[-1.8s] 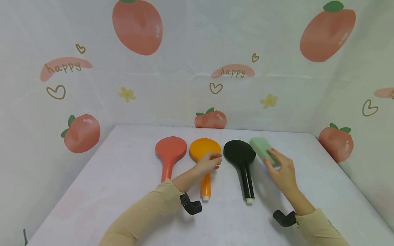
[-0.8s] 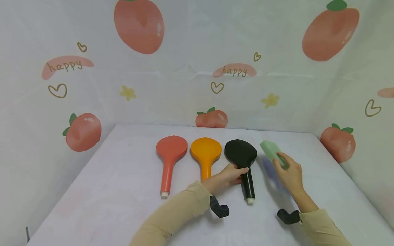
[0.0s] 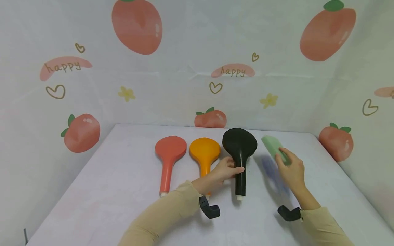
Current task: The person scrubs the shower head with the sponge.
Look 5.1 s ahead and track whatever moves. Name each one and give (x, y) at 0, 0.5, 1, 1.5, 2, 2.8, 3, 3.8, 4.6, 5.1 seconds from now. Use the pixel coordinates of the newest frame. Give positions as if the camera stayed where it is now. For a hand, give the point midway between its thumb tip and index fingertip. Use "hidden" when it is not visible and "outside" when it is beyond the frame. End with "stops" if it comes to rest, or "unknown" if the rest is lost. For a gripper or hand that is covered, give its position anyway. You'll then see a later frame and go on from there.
black shower head: (240, 151) (227, 148) (219, 158) (216, 165) (213, 134) (214, 169) (214, 156) (220, 155) (225, 137) (227, 136)
green sponge: (275, 148) (264, 141) (227, 143) (219, 150) (216, 155) (214, 150) (222, 142) (228, 128) (211, 151) (215, 148)
left hand: (238, 165) (225, 167) (219, 170) (215, 171) (211, 171) (213, 174) (214, 174) (216, 176) stops
right hand: (279, 152) (269, 146) (232, 155) (222, 165) (221, 169) (217, 163) (224, 154) (230, 136) (214, 163) (216, 162)

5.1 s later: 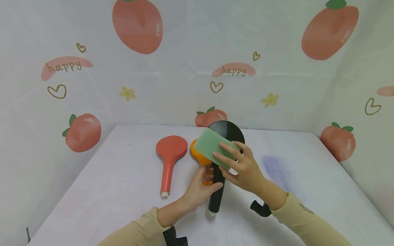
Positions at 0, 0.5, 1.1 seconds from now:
black shower head: (228, 135) (212, 155) (215, 151)
green sponge: (215, 148) (225, 146) (240, 136)
right hand: (217, 161) (229, 160) (240, 148)

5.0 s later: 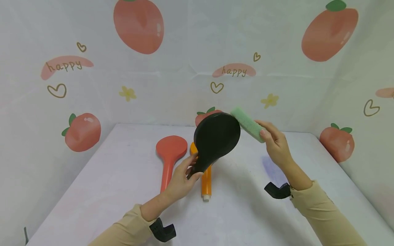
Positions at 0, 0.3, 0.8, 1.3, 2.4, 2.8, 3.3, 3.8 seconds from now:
black shower head: (215, 141) (219, 146) (218, 146) (216, 150) (210, 159) (226, 144) (223, 145) (208, 134)
green sponge: (248, 124) (243, 121) (243, 122) (234, 125) (217, 136) (206, 151) (205, 156) (218, 155)
left hand: (200, 164) (200, 166) (199, 166) (200, 167) (202, 170) (202, 173) (206, 176) (203, 165)
right hand: (256, 126) (252, 123) (250, 125) (238, 133) (215, 150) (205, 165) (205, 171) (221, 171)

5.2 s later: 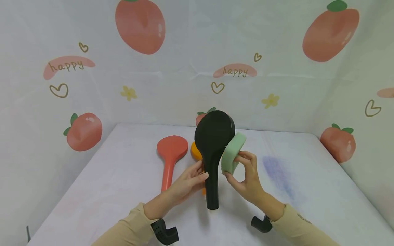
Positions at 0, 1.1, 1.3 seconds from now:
black shower head: (214, 145) (221, 138) hidden
green sponge: (232, 153) (216, 154) hidden
left hand: (208, 166) (214, 174) unknown
right hand: (229, 166) (218, 170) unknown

